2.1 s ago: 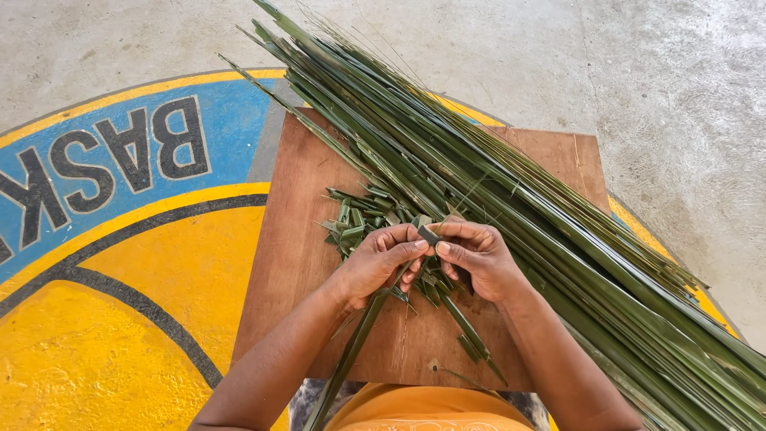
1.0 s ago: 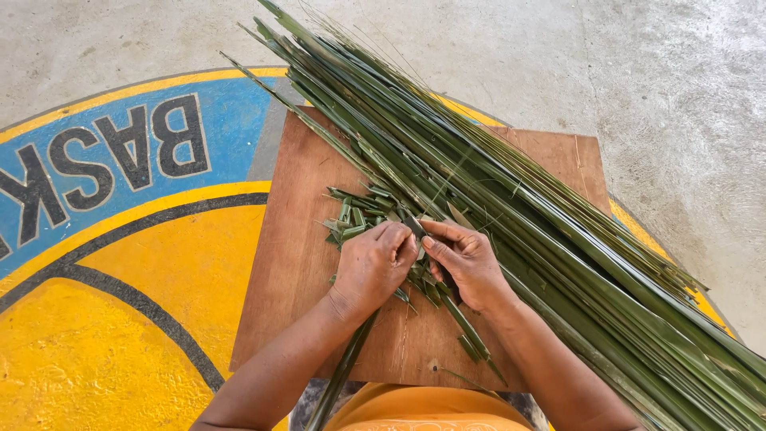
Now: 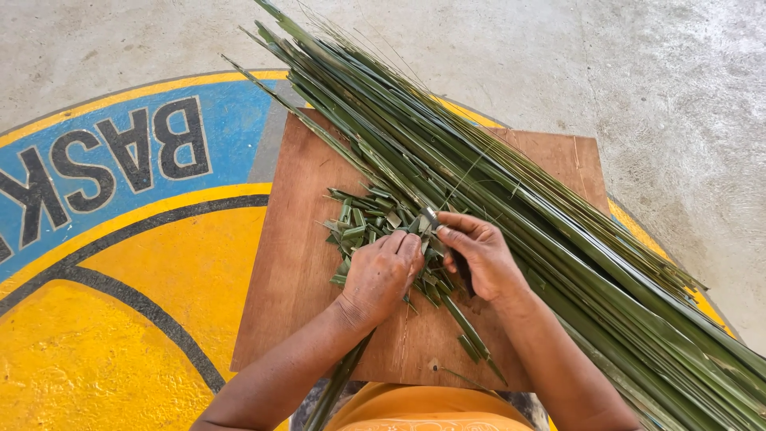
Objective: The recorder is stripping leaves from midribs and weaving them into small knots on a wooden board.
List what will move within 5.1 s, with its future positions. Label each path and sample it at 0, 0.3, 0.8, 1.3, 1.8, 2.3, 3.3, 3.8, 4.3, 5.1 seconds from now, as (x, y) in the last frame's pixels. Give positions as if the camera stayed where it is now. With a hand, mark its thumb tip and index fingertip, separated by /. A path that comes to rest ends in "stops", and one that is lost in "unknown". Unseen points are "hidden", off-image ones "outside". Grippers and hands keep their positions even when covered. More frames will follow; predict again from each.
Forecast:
small dark knife: (451, 245) (472, 233) (466, 235) (439, 252) (455, 240) (436, 252) (494, 217) (446, 247) (443, 250) (450, 250)
green palm leaflet with thin midrib: (400, 266) (405, 260) (410, 262) (404, 261) (410, 264) (403, 255) (402, 258) (408, 255) (407, 243) (411, 247)
left hand: (418, 254)/(412, 245) (422, 243)/(416, 242) (427, 247)/(429, 244) (420, 238)/(420, 240) (429, 248)/(428, 253) (418, 243)/(412, 243) (415, 247)/(409, 244) (420, 230)/(424, 234) (422, 240)/(416, 236) (428, 243)/(424, 244)
right hand: (444, 231)/(436, 217) (467, 217)/(459, 196) (461, 221)/(453, 201) (439, 240)/(426, 225) (458, 232)/(451, 215) (430, 245)/(420, 226) (488, 202)/(486, 184) (440, 235)/(430, 217) (440, 234)/(427, 219) (449, 240)/(434, 222)

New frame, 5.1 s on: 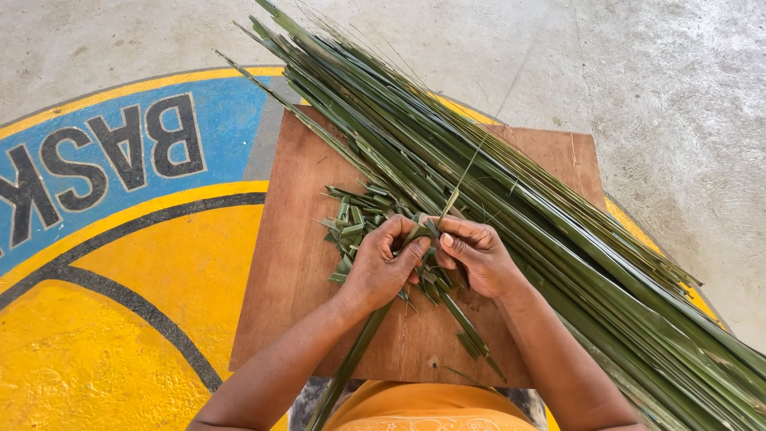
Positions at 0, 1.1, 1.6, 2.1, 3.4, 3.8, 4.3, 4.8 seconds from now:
small dark knife: (448, 248) (487, 223) (445, 246) (494, 211) (502, 212) (465, 232) (461, 226) (464, 242)
green palm leaflet with thin midrib: (409, 245) (416, 259) (411, 252) (407, 252) (402, 255) (392, 228) stops
left hand: (426, 241)/(422, 242) (432, 248)/(429, 252) (421, 231)/(427, 239) (426, 250)/(415, 250) (412, 252)/(410, 240) (407, 223)/(392, 216) (416, 220)/(410, 224) (415, 225)/(411, 224)
right hand: (447, 238)/(432, 219) (482, 209)/(474, 187) (441, 234)/(430, 218) (488, 198)/(485, 182) (498, 194)/(498, 175) (444, 227)/(458, 181) (444, 230)/(430, 220) (466, 224)/(443, 207)

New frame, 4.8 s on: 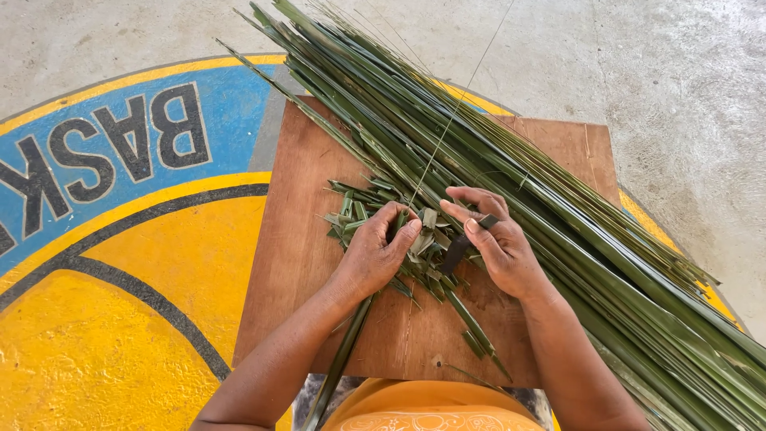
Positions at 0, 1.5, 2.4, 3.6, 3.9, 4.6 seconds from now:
small dark knife: (467, 241) (467, 218) (479, 223) (493, 225) (476, 231) (453, 223)
green palm leaflet with thin midrib: (399, 225) (401, 230) (415, 251) (438, 260) (428, 236) (420, 225)
left hand: (417, 224)/(413, 223) (427, 234)/(421, 239) (441, 263)/(440, 263) (439, 261)/(435, 256) (431, 243)/(425, 237) (422, 230)/(422, 235)
right hand: (469, 223)/(446, 206) (479, 210)/(453, 210) (456, 223)/(447, 207) (465, 219)/(457, 216) (442, 235)/(444, 237) (462, 224)/(435, 214)

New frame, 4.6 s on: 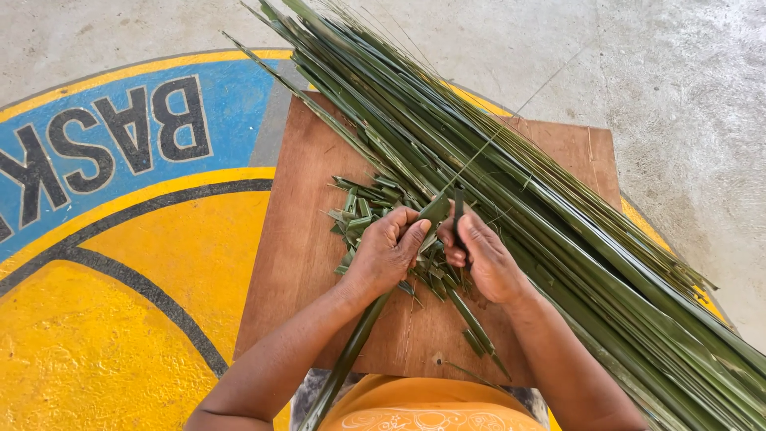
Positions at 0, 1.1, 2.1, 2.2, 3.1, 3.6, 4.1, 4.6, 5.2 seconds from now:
small dark knife: (458, 221) (459, 232) (449, 244) (447, 246) (455, 240) (465, 237) (492, 208) (453, 246) (454, 242)
green palm leaflet with thin midrib: (425, 223) (431, 228) (421, 234) (420, 237) (431, 225) (434, 230) (430, 229) (424, 231) (429, 225)
left hand: (427, 227)/(426, 233) (429, 228)/(434, 236) (430, 239)/(413, 206) (430, 245)/(407, 191) (429, 231)/(429, 243) (431, 233)/(430, 247) (432, 234)/(429, 250) (433, 236)/(426, 235) (432, 232)/(429, 233)
right hand: (467, 222)/(440, 211) (444, 233)/(455, 189) (456, 235)/(428, 213) (454, 238)/(428, 223) (458, 237)/(439, 222) (453, 230)/(455, 194) (483, 212)/(483, 191) (456, 240)/(434, 216) (456, 234)/(436, 219)

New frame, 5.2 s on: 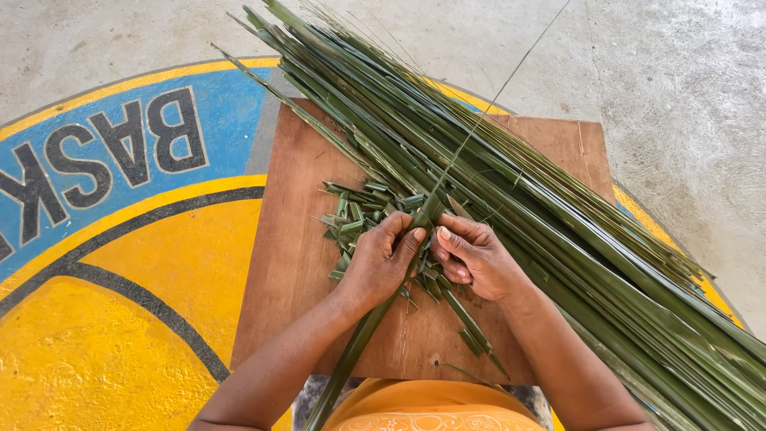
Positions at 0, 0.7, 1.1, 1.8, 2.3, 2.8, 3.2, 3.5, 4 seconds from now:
small dark knife: (445, 242) (457, 233) (485, 209) (446, 239) (443, 240) (457, 235) (487, 210) (470, 232) (504, 214)
green palm leaflet with thin midrib: (420, 225) (424, 234) (405, 221) (417, 226) (416, 223) (425, 229) (422, 238) (413, 223) (433, 258)
left hand: (422, 232)/(420, 234) (424, 236)/(424, 244) (410, 219)/(413, 227) (426, 239)/(411, 220) (419, 232)/(416, 230) (421, 235)/(423, 243) (426, 241)/(426, 249) (408, 218)/(413, 234) (429, 246)/(429, 269)
right hand: (447, 233)/(427, 219) (449, 224)/(440, 195) (488, 202)/(478, 173) (443, 227)/(428, 226) (444, 234)/(423, 213) (439, 237)/(440, 194) (481, 208)/(483, 181) (450, 234)/(446, 192) (470, 215)/(463, 203)

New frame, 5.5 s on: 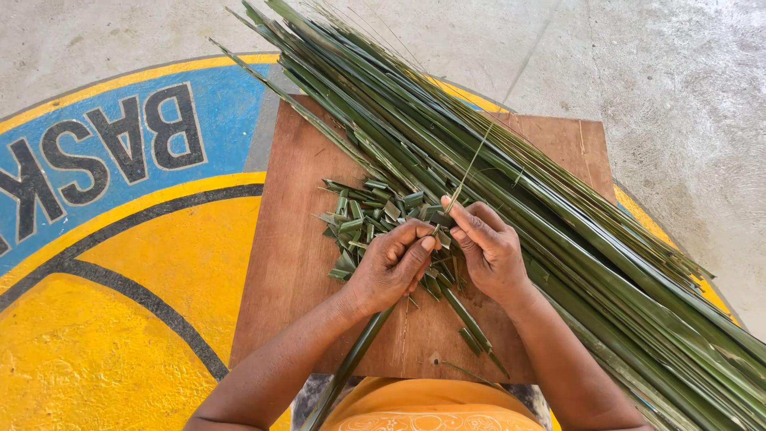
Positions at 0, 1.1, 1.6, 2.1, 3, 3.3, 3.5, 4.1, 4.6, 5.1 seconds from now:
small dark knife: (452, 227) (447, 234) (454, 228) (469, 219) (461, 223) (512, 202) (517, 205) (479, 222) (510, 208) (573, 186)
green palm leaflet with thin midrib: (429, 236) (427, 233) (426, 241) (424, 243) (425, 244) (424, 243) (419, 238) (429, 246) (440, 255) (428, 255)
left hand: (431, 241)/(438, 244) (431, 239)/(427, 245) (433, 245)/(427, 244) (432, 248)/(423, 245) (431, 249)/(424, 243) (432, 241)/(426, 241) (427, 232)/(426, 240) (436, 245)/(430, 254) (443, 263)/(430, 262) (434, 259)/(421, 256)
right hand: (450, 230)/(447, 201) (445, 234)/(434, 205) (455, 227)/(444, 207) (466, 219)/(455, 201) (459, 221)/(452, 199) (513, 190)/(516, 165) (518, 190)/(521, 163) (475, 206)/(466, 190) (509, 188)/(506, 172) (577, 169)/(584, 155)

